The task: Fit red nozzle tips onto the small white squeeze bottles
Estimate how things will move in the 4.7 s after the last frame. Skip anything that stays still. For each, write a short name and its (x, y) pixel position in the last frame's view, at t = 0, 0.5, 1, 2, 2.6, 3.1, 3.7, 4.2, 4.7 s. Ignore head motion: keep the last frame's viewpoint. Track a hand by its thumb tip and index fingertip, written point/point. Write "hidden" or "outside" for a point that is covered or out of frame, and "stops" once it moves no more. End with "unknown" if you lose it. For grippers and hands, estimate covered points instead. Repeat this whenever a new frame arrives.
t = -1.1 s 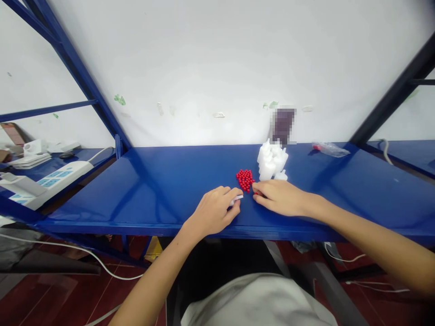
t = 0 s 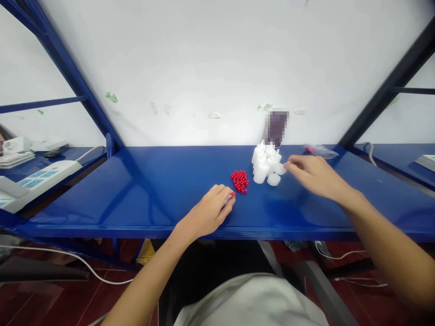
left hand: (234, 199)/(232, 205) (238, 208)/(233, 208) (234, 213)/(231, 215) (237, 208)/(239, 205) (235, 210)/(241, 189) (237, 205)/(235, 207) (236, 217)/(223, 212) (228, 210)/(222, 215) (232, 202)/(223, 212)
right hand: (285, 165)/(294, 176) (266, 180)/(279, 191) (231, 212)/(238, 214) (249, 192)/(249, 193) (237, 205)/(239, 208) (281, 160)/(296, 173) (233, 207)/(232, 205) (233, 207)/(237, 208) (259, 187)/(249, 184)

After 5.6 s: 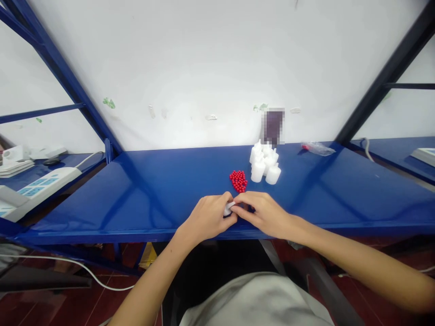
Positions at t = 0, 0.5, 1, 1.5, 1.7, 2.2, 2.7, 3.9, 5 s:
left hand: (233, 211)/(230, 209) (236, 214)/(238, 197) (235, 208)/(237, 207) (235, 206)/(222, 218) (237, 205)/(232, 215) (222, 201)/(226, 205) (217, 194)/(222, 191) (228, 189)/(223, 213) (222, 169)/(213, 184)
right hand: (235, 208)/(236, 209) (231, 207)/(232, 205) (279, 157)/(287, 161) (275, 160)/(282, 164) (277, 161)/(282, 164) (281, 165)/(281, 168) (281, 169)/(279, 169) (250, 195)/(250, 196) (219, 174)/(217, 167)

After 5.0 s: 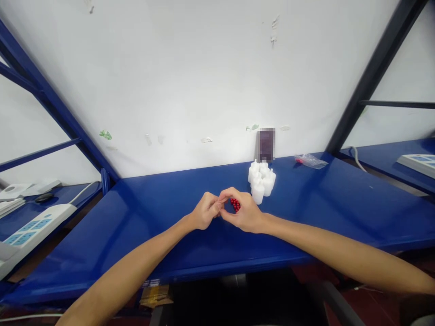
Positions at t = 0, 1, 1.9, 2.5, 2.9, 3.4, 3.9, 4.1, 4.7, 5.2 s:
white nozzle cap: hidden hidden (219, 216) (217, 206) (192, 180) (190, 185) (191, 189) stops
left hand: (224, 202)/(215, 215) (198, 185)/(192, 182) (226, 205)/(228, 205) (218, 200)/(221, 189) (171, 182)/(176, 183) (176, 183)/(177, 192) (217, 196)/(207, 208) (228, 206)/(216, 217) (226, 212)/(222, 222) (179, 175)/(188, 176)
right hand: (221, 207)/(219, 202) (247, 214)/(246, 217) (222, 211)/(222, 210) (217, 205)/(215, 205) (194, 175)/(192, 175) (191, 180)/(189, 178) (235, 210)/(232, 211) (244, 217)/(240, 217) (226, 216)/(225, 216) (203, 177)/(202, 176)

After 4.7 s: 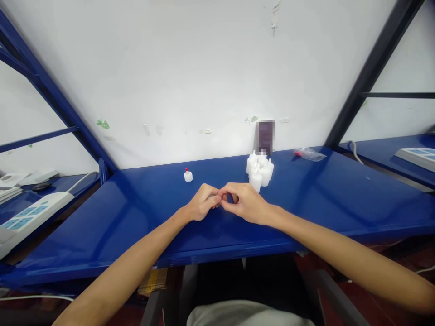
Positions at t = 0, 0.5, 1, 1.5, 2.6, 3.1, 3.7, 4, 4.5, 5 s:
white nozzle cap: hidden (194, 166) (187, 172) stops
white nozzle cap: hidden hidden hidden hidden (213, 201) (200, 181) (179, 163) (186, 170) stops
red nozzle tip: hidden hidden hidden hidden (217, 197) (207, 179) (178, 156) (185, 162) stops
left hand: (222, 198)/(218, 208) (175, 162)/(184, 164) (182, 168)/(185, 175) (212, 183)/(211, 191) (219, 186)/(224, 198) (206, 183)/(209, 170) (183, 164)/(179, 160) (187, 168)/(185, 166) (186, 169)/(190, 184) (223, 202)/(231, 198)
right hand: (221, 201)/(220, 201) (199, 164)/(199, 164) (188, 165)/(186, 164) (238, 200)/(238, 200) (219, 200)/(219, 201) (209, 183)/(207, 182) (228, 192)/(234, 202) (249, 200)/(259, 212) (247, 206)/(243, 204) (231, 206)/(231, 204)

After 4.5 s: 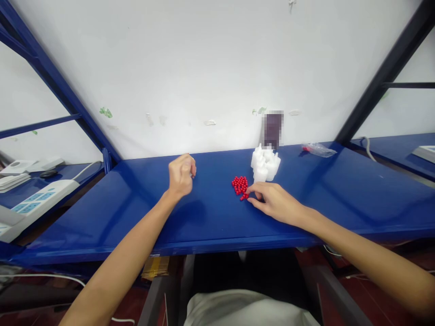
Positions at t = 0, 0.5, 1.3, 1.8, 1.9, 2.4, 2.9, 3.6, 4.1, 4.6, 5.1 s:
tall stack of white nozzle caps: (260, 176) (260, 176) (260, 176) (260, 176) (260, 176) (260, 176) (260, 176) (260, 176) (280, 188) (269, 193) (218, 172)
white nozzle cap: hidden hidden (214, 187) (202, 162) (185, 151) (187, 155) stops
white nozzle cap: hidden hidden hidden hidden hidden hidden hidden hidden hidden (264, 194) (211, 217)
red nozzle tip: hidden (234, 195) (220, 186) (204, 155) (184, 144) (186, 148) stops
red nozzle tip: hidden hidden hidden (272, 222) (273, 221) (274, 216) (275, 212) (264, 158) (274, 180) (271, 188) hidden
left hand: (191, 160)/(194, 175) (228, 194)/(235, 191) (225, 190)/(225, 181) (209, 165)/(204, 161) (193, 153)/(189, 150) (192, 154)/(189, 152) (187, 153)/(185, 149) (245, 174)/(235, 187) (275, 199)/(270, 190) (267, 200)/(271, 198) (225, 165)/(224, 179)
right hand: (251, 200)/(247, 198) (235, 199)/(235, 197) (222, 191)/(220, 190) (235, 190)/(233, 187) (245, 204)/(242, 197) (269, 219)/(260, 221) (279, 216)/(272, 217) (268, 161)/(264, 162) (279, 184)/(274, 184) (277, 192)/(272, 190) (243, 203)/(235, 184)

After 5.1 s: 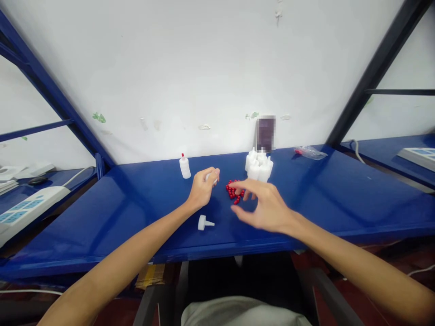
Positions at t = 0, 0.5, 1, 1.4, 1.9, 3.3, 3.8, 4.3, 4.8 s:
tall stack of white nozzle caps: (209, 177) (205, 182) (202, 183) (200, 184) (198, 184) hidden hidden hidden hidden
white nozzle cap: (203, 223) (204, 216) (200, 181) (202, 171) (212, 170) (209, 187) (204, 185) (205, 172) (206, 160)
left hand: (218, 170)/(217, 184) (210, 170)/(208, 186) (198, 166)/(204, 184) (211, 180)/(210, 198) (201, 168)/(204, 187) (210, 179)/(213, 192) (218, 183)/(216, 196) (210, 183)/(213, 193) (212, 178)/(211, 191)
right hand: (235, 208)/(228, 189) (212, 217)/(205, 218) (205, 181)/(208, 182) (203, 168)/(205, 170) (213, 176)/(206, 168) (215, 185)/(215, 183) (213, 189)/(210, 187) (207, 190)/(205, 189) (210, 157)/(209, 157)

